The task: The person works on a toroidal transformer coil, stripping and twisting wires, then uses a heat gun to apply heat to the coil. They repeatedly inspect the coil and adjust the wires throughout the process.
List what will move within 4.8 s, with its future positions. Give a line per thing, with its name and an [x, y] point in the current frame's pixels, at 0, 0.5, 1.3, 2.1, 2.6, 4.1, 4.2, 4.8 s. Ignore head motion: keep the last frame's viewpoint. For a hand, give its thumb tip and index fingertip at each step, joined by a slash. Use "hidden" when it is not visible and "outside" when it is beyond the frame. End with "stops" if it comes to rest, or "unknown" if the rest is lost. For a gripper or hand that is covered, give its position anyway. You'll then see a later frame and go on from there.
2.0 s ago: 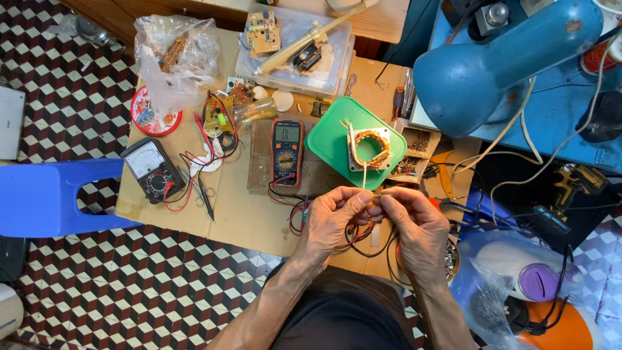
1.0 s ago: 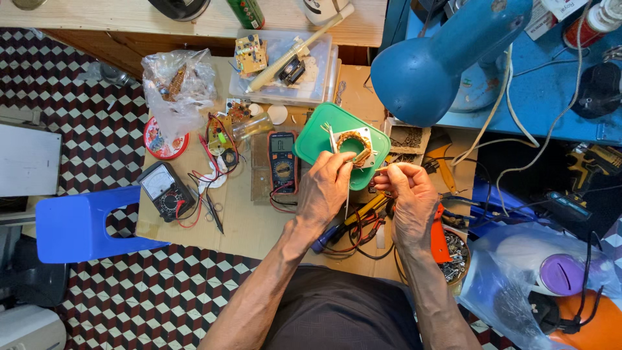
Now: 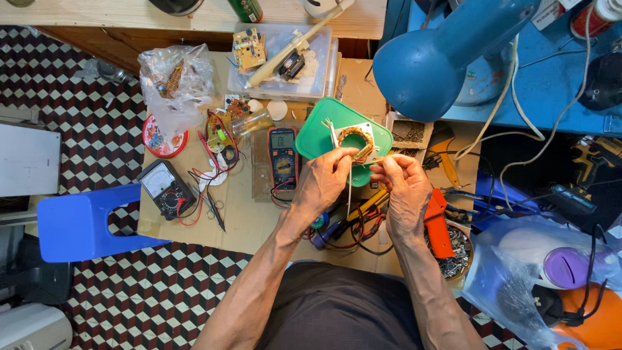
left hand: [347, 157]/[353, 150] [347, 156]/[356, 150] [355, 155]/[351, 157] [350, 154]/[347, 154] [350, 155]/[347, 154] [352, 157]/[355, 145] [353, 159]/[354, 148] [362, 167]/[356, 160]

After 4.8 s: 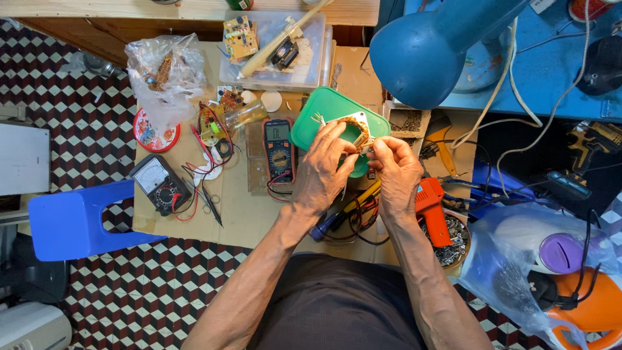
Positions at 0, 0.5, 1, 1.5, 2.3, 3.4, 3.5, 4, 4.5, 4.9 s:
thin yellowish wire sleeve: [370, 145] [372, 146] [372, 146] [371, 146] [370, 146] [395, 134] [425, 144] hidden hidden hidden
left hand: [355, 157]/[349, 149] [354, 156]/[349, 150] [355, 157]/[350, 150] [356, 158]/[350, 149] [358, 161]/[349, 145] [342, 161]/[345, 148] stops
right hand: [380, 142]/[378, 140] [383, 143]/[380, 142] [382, 143]/[379, 142] [382, 144]/[378, 142] [376, 147]/[372, 143] [405, 147]/[402, 137] [432, 148]/[428, 143] [404, 160]/[409, 147] [393, 163]/[397, 153] [386, 167]/[390, 150]

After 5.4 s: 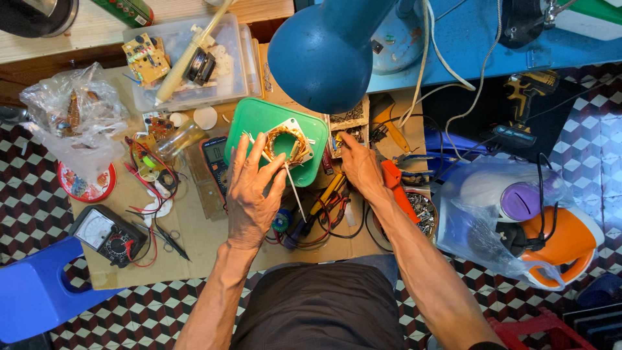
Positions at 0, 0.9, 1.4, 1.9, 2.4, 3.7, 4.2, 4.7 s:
right hand: [345, 151]/[343, 134] [344, 142]/[342, 143] [344, 141]/[339, 132] [344, 143]/[345, 142] [343, 143]/[343, 145] [361, 145]/[364, 139] [357, 147]/[358, 144] [375, 150]/[374, 145]

